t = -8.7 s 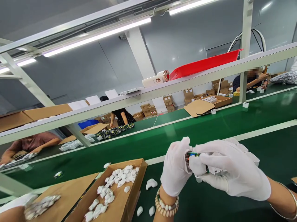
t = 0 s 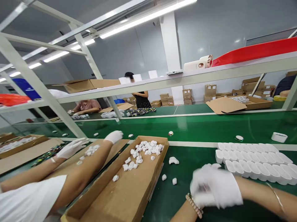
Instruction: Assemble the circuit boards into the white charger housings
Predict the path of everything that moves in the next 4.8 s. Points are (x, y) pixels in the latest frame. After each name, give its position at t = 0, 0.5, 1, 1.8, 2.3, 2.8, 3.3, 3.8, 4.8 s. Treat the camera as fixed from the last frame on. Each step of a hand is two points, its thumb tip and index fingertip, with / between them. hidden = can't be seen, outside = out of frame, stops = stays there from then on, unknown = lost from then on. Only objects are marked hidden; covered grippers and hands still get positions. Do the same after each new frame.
white charger housing: hidden hidden hidden (204, 178) (211, 197) (212, 196) (212, 190) (212, 183) (212, 186)
circuit board with white pad: (171, 133) (171, 133) (182, 129) (227, 167) (224, 185) (219, 187) (220, 171) (221, 179) (221, 182)

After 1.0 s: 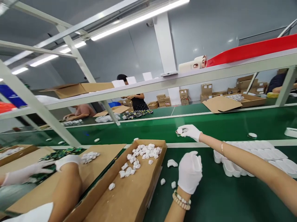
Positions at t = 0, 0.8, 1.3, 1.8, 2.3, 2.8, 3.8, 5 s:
white charger housing: hidden (213, 181) (220, 197) (218, 196) (220, 191) (223, 184) (223, 186) (235, 189)
circuit board with white pad: (179, 131) (226, 171) (224, 190) (220, 191) (220, 175) (221, 183) (221, 186) (222, 190)
left hand: (196, 157)/(199, 156) (209, 172)/(208, 170) (205, 183)/(205, 183) (201, 182)/(201, 183) unknown
right hand: (176, 132)/(176, 129) (225, 180)/(218, 171) (227, 201)/(227, 205) (223, 198)/(228, 203) (219, 186)/(220, 186) (219, 205)/(208, 188) (214, 200)/(197, 172) (218, 190)/(214, 184)

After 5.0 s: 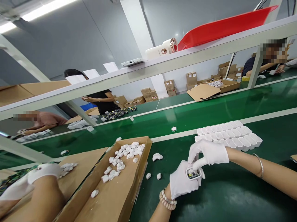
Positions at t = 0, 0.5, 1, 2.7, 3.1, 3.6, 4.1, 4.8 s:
white charger housing: (194, 174) (198, 173) (197, 171) (207, 119) stops
white charger housing: (198, 139) (198, 139) (198, 139) (198, 139) (195, 145) hidden hidden hidden
right hand: (191, 174)/(191, 169) (195, 173)/(195, 170) (194, 165)/(192, 166) unknown

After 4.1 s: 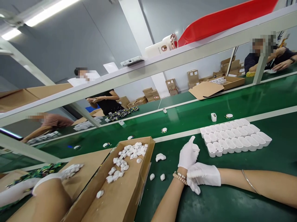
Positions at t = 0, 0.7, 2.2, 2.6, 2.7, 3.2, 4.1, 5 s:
circuit board with white pad: (130, 138) (130, 138) (130, 138) (130, 138) (108, 141) (142, 145) (200, 152) (195, 154)
left hand: (197, 150)/(195, 137) (197, 156)/(196, 152) unknown
right hand: (186, 175)/(189, 186) (187, 183)/(189, 191) unknown

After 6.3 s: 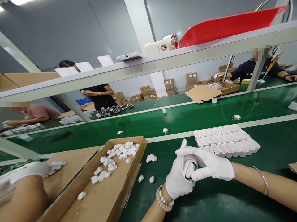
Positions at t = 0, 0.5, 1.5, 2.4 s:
white charger housing: (189, 171) (190, 171) (196, 170) (195, 164)
circuit board with white pad: (191, 170) (189, 171) (194, 170) (194, 163)
left hand: (200, 159)/(199, 158) (203, 171)/(194, 141) (205, 174)/(187, 141) (201, 163)/(184, 137)
right hand: (191, 182)/(176, 154) (191, 171)/(178, 156) (193, 169)/(193, 168) (193, 159)/(190, 163)

